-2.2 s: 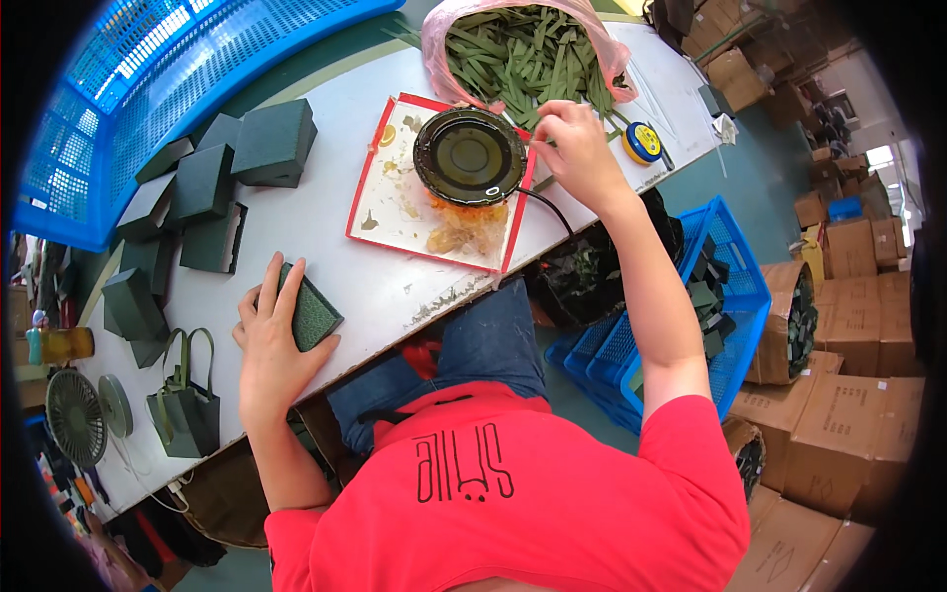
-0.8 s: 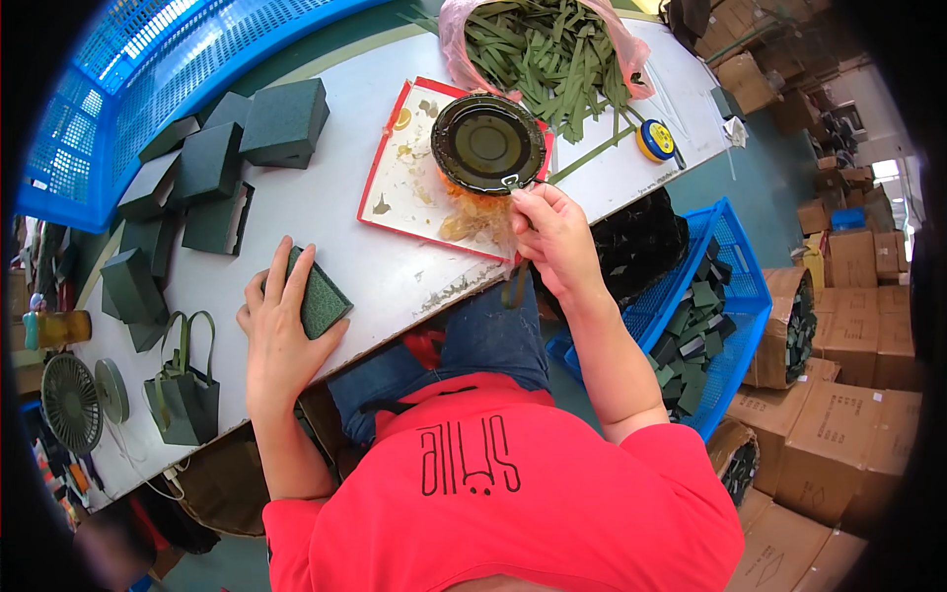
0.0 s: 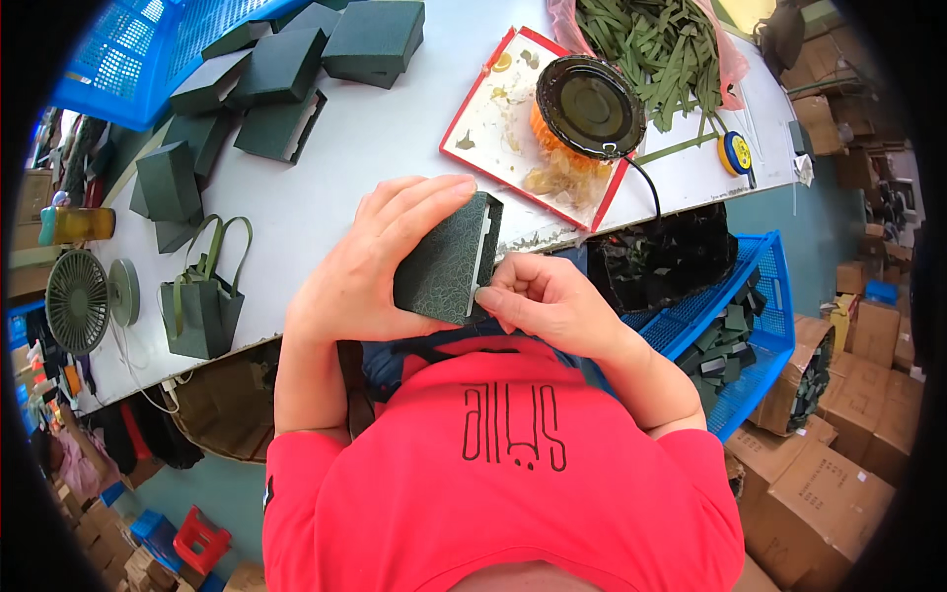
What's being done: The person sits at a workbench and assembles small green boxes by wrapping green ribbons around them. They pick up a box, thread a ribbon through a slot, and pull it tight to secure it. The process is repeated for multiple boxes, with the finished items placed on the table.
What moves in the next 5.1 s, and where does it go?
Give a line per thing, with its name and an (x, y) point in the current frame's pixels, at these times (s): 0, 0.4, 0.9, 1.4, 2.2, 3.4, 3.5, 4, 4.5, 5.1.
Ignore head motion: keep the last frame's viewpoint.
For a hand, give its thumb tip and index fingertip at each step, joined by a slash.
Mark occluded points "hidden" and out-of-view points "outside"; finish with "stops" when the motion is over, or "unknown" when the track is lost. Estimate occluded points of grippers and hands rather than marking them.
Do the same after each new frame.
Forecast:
dark green box: (448, 260) (457, 274) (439, 231) (423, 251) (434, 252) (460, 282) (460, 283) (471, 293) (340, 207) (319, 204)
green ribbon: (487, 308) (495, 286) (504, 258) (538, 256) (543, 250) (523, 336) (522, 336) (520, 318) (418, 140) (272, 170)
green ribbon: (675, 148) (675, 148) (675, 148) (675, 148) (675, 148) (675, 148) (675, 148) (675, 148) (675, 148) (641, 164)
left hand: (443, 308)/(469, 189) (448, 310)/(487, 210) (440, 277)/(443, 162) (428, 301)/(425, 184) (434, 303)/(440, 197) (458, 330)/(482, 209) (457, 333)/(483, 207) (458, 331)/(504, 234) (359, 237)/(333, 160) (298, 213)/(275, 238)
right hand: (481, 295)/(502, 309) (475, 303)/(504, 321) (510, 326)/(514, 324) (599, 231)/(570, 213) (619, 172)/(596, 181) (509, 253)/(516, 271) (506, 254)/(514, 273) (503, 263)/(518, 283) (671, 204)/(670, 203) (645, 169)/(645, 154)

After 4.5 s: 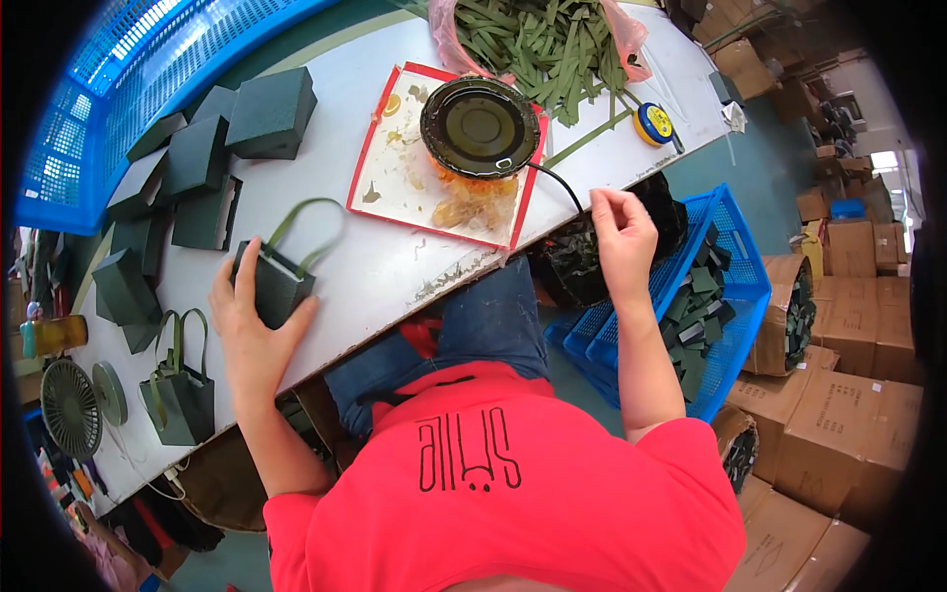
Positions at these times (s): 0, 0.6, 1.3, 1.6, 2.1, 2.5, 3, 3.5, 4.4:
dark green box: (274, 284) (255, 285) (298, 285) (305, 284) (308, 286) (333, 285) (376, 301) (393, 309) (348, 305)
green ribbon: (329, 203) (207, 264) (296, 291) (305, 295) (310, 297) (324, 306) (367, 322) (391, 331) (336, 329)
green ribbon: (586, 139) (555, 164) (533, 180) (522, 192) (521, 192) (484, 244) (409, 337) (424, 319) (450, 287)
left hand: (298, 307)/(256, 242) (239, 298)/(224, 324) (320, 321)/(302, 263) (327, 320)/(312, 262) (328, 324)/(315, 265) (360, 330)/(329, 242) (399, 353)/(385, 250) (406, 349)/(406, 265) (380, 352)/(345, 258)
right hand: (591, 197)/(591, 195) (560, 167)/(556, 153) (543, 178)/(537, 180) (526, 171)/(521, 181) (521, 169)/(522, 184) (491, 241)/(497, 249) (412, 326)/(430, 331) (419, 326)/(440, 337) (539, 235)/(515, 219)

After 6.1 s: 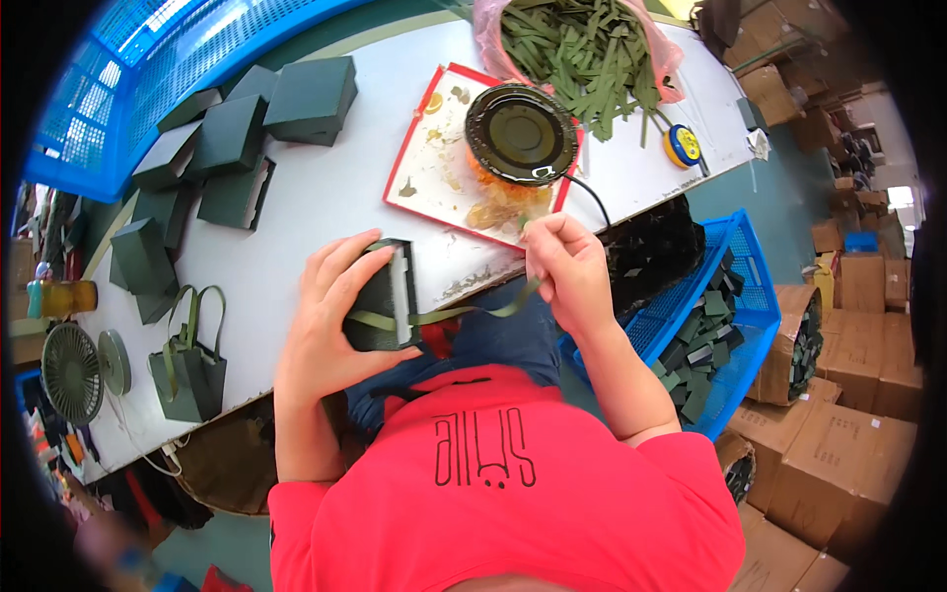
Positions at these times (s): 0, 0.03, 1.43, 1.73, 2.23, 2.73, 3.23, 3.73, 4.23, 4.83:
dark green box: (380, 297) (385, 299) (422, 315) (431, 319) (220, 325) hidden hidden hidden hidden hidden
dark green box with ribbon handles: (186, 382) (186, 382) (186, 382) (186, 382) (173, 417) hidden hidden hidden hidden hidden
dark green box: (142, 256) (142, 256) (142, 256) (142, 256) (142, 256) (142, 256) (174, 253) (305, 281) (322, 271) (343, 269)
green ribbon: (368, 318) (373, 320) (408, 332) (435, 333) (169, 330) hidden hidden hidden hidden hidden
green ribbon: (491, 311) (490, 316) (479, 323) (375, 285) (253, 238) hidden hidden hidden hidden hidden
green ribbon: (644, 129) (644, 129) (644, 129) (644, 129) (644, 129) (644, 129) (644, 129) (641, 125) (604, 171) (552, 209)
left hand: (399, 350)/(383, 254) (404, 351)/(389, 253) (429, 362)/(431, 258) (436, 359)/(441, 263) (261, 320)/(213, 292) (186, 367)/(143, 357) (205, 271)/(145, 229) (287, 316)/(307, 281) (349, 302)/(312, 246) (370, 304)/(337, 247)
right hand: (527, 226)/(522, 238) (518, 236)/(513, 247) (475, 263)/(465, 270) (462, 276)/(462, 276) (474, 275)/(465, 273) (506, 263)/(500, 255) (611, 212)/(612, 207) (649, 148)/(639, 136) (608, 177)/(611, 170) (557, 191)/(551, 199)

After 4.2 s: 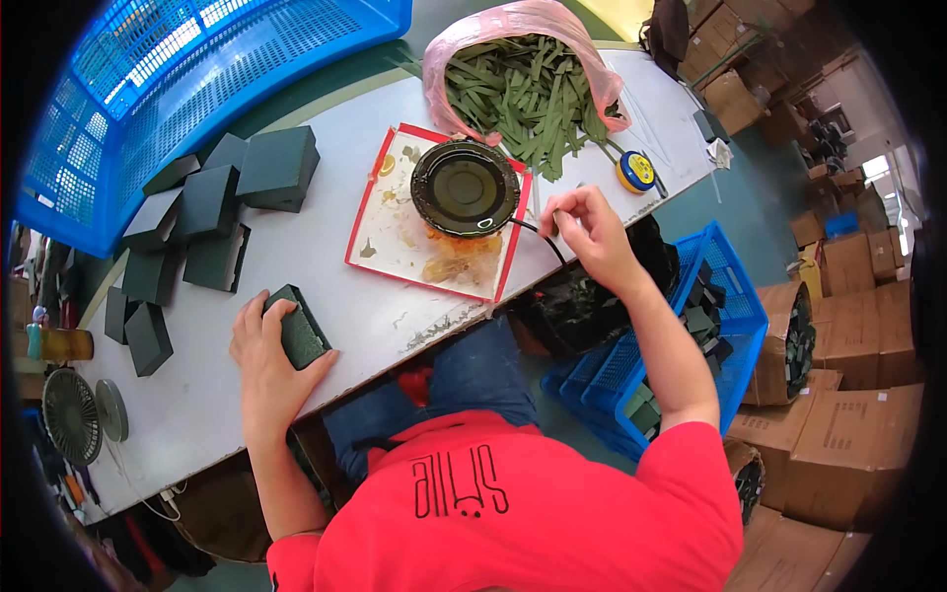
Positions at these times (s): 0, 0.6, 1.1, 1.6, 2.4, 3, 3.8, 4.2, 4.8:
dark green box: (297, 329) (316, 326) (316, 328) (322, 331) (372, 355) (357, 345) (325, 360) (336, 358) (356, 360)
green ribbon: (552, 212) (502, 256) (495, 262) (490, 261) (443, 315) (403, 361) (432, 340) (429, 326) (425, 338)
left hand: (325, 356)/(287, 306) (344, 358)/(309, 306) (343, 359)/(307, 306) (354, 364)/(315, 304) (399, 403)/(380, 309) (395, 387)/(357, 299) (359, 404)/(317, 323) (366, 401)/(326, 320) (389, 408)/(352, 319)
right hand: (558, 216)/(561, 209) (506, 238)/(502, 246) (496, 232)/(496, 246) (492, 260)/(495, 272) (409, 381)/(429, 387) (433, 369)/(432, 365) (530, 275)/(509, 266) (506, 245)/(492, 251) (498, 251)/(486, 262)

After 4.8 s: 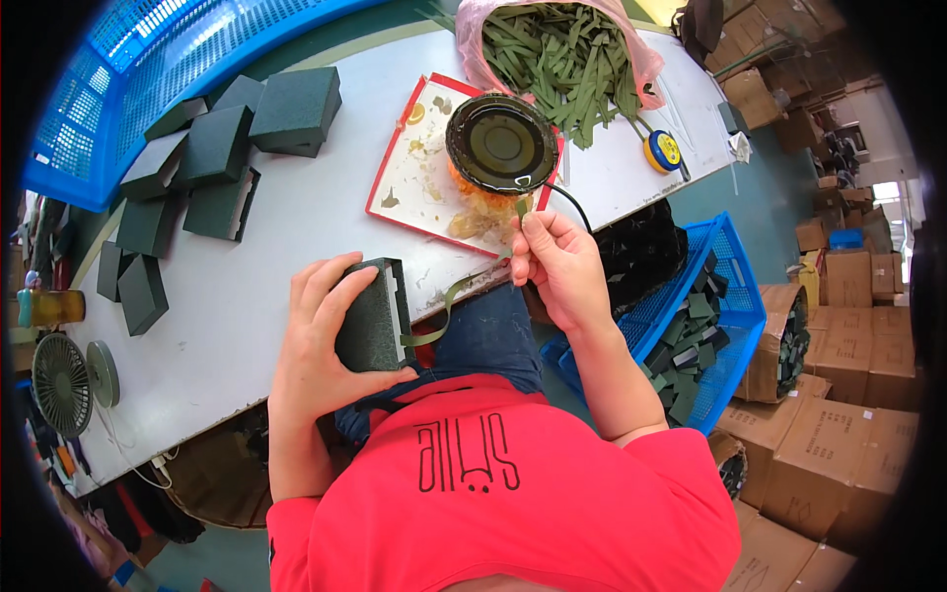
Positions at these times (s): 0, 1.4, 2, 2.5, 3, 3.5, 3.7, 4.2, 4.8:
dark green box: (373, 317) (394, 317) (400, 333) (389, 327) (299, 312) (237, 281) (276, 280) (317, 286) (320, 285)
green ribbon: (451, 296) (470, 351) (457, 364) (470, 337) (330, 208) (206, 253) (238, 261) (319, 279) (325, 284)
green ribbon: hidden hidden hidden hidden hidden (567, 130) (575, 133) (548, 204) (607, 110)
left hand: (403, 369)/(372, 272) (422, 372)/(393, 257) (427, 385)/(408, 271) (412, 378)/(391, 266) (290, 298)/(270, 262) (255, 300)/(239, 324) (299, 318)/(283, 314) (334, 325)/(310, 256) (343, 323)/(322, 257)
right hand: (531, 211)/(515, 222) (473, 274)/(479, 285) (432, 300)/(450, 310) (451, 279)/(449, 283) (592, 160)/(592, 149) (580, 130)/(571, 122) (582, 131)/(581, 125) (556, 222)/(545, 219) (620, 97)/(622, 96)

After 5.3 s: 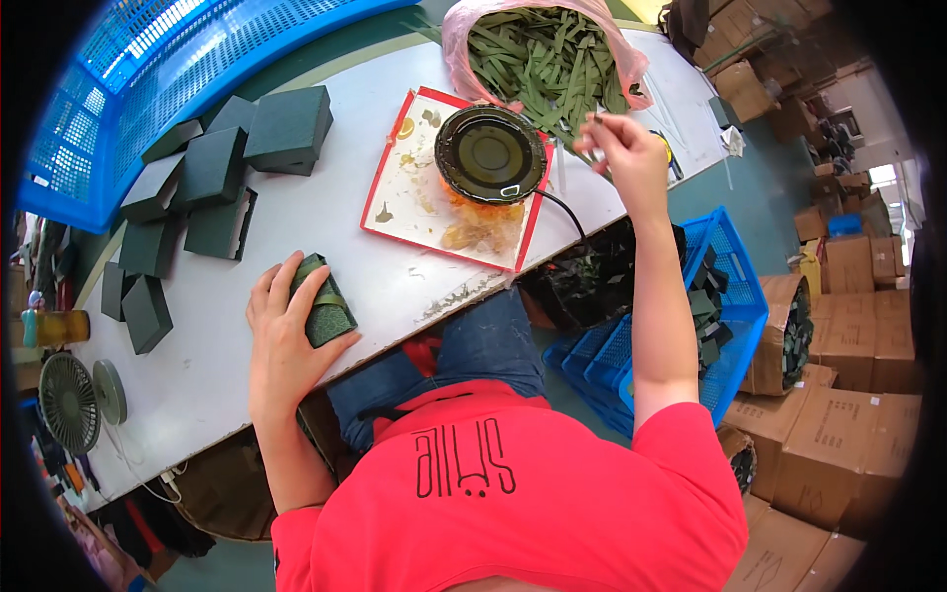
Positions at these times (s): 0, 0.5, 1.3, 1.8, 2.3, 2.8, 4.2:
dark green box: (324, 302) (325, 301) (327, 301) (366, 316) (376, 327) (390, 335) (348, 324)
green ribbon: (329, 300) (330, 300) (332, 299) (365, 324) (376, 331) (394, 339) (342, 332)
green ribbon: (592, 149) (509, 257) (510, 260) (421, 340) (419, 361) hidden (449, 307)
right hand: (589, 126)/(584, 120) (520, 211)/(513, 222) (524, 204)/(519, 217) (427, 335)/(439, 343) (415, 349)/(437, 357) (415, 352)/(439, 364) (534, 221)/(519, 216)

